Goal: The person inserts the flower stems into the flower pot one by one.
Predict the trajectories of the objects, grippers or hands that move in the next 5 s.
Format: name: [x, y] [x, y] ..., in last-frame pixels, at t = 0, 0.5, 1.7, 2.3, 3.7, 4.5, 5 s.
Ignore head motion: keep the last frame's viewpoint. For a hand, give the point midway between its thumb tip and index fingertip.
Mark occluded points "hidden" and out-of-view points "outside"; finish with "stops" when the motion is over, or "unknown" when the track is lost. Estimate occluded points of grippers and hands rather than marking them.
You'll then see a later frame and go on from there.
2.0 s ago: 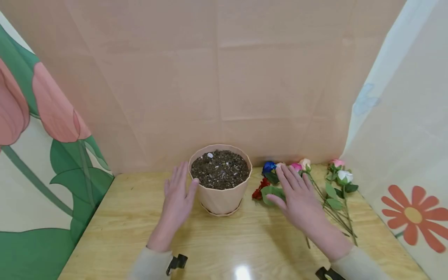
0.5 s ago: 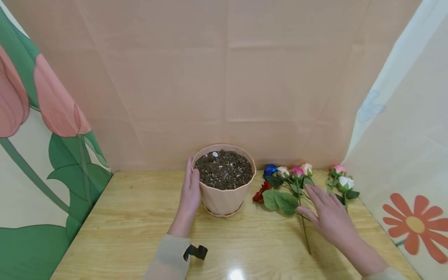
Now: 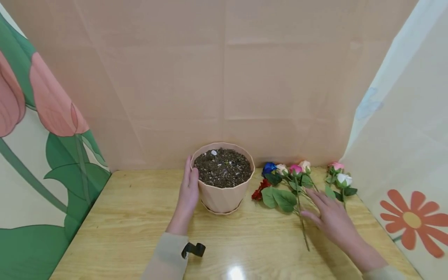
bright pink rose: [298, 192] [298, 192] [298, 193] [298, 193] [305, 155] [290, 123] [264, 108]
right hand: [311, 201] [313, 207] [306, 203] [306, 203] [309, 174] [288, 149] [264, 134]

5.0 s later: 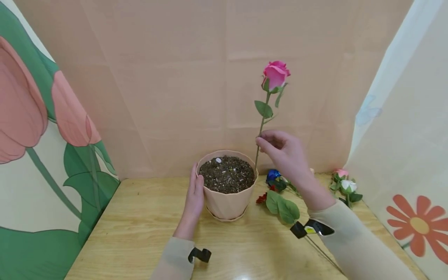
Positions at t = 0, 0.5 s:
bright pink rose: [265, 115] [239, 116]
right hand: [265, 140] [240, 139]

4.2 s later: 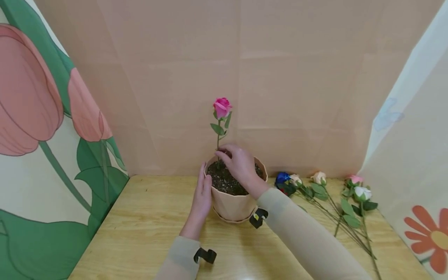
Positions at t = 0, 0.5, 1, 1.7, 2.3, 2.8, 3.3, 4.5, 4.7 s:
right hand: [225, 151] [228, 149] [248, 151] [287, 171] [310, 198] [321, 217] [327, 232] [322, 244] [322, 244]

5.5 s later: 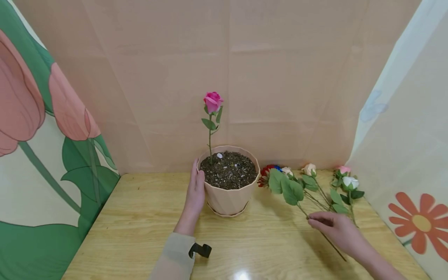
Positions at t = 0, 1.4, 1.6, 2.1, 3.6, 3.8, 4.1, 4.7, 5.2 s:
red sunflower with large leaves: [293, 194] [293, 135] [292, 130] [286, 114] [238, 117] [239, 116] [236, 118] [234, 122] [234, 124]
right hand: [316, 220] [302, 168] [297, 163] [286, 148] [242, 142] [242, 141] [241, 142] [240, 148] [239, 152]

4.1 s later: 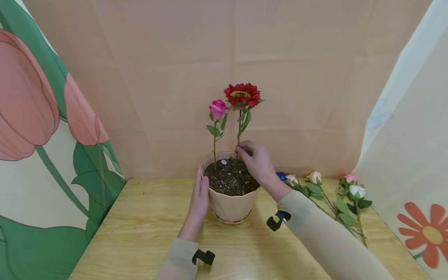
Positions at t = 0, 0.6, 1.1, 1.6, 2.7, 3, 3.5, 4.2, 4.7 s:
right hand: [245, 148] [244, 153] stops

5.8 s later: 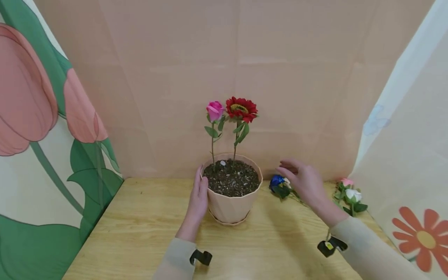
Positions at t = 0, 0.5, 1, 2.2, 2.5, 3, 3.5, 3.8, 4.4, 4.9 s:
pale peach rose: [295, 193] [295, 193] [295, 193] [295, 193] [295, 193] [295, 193] [303, 195] stops
right hand: [286, 166] [307, 180] [320, 192] [330, 208] [330, 211] [329, 213] stops

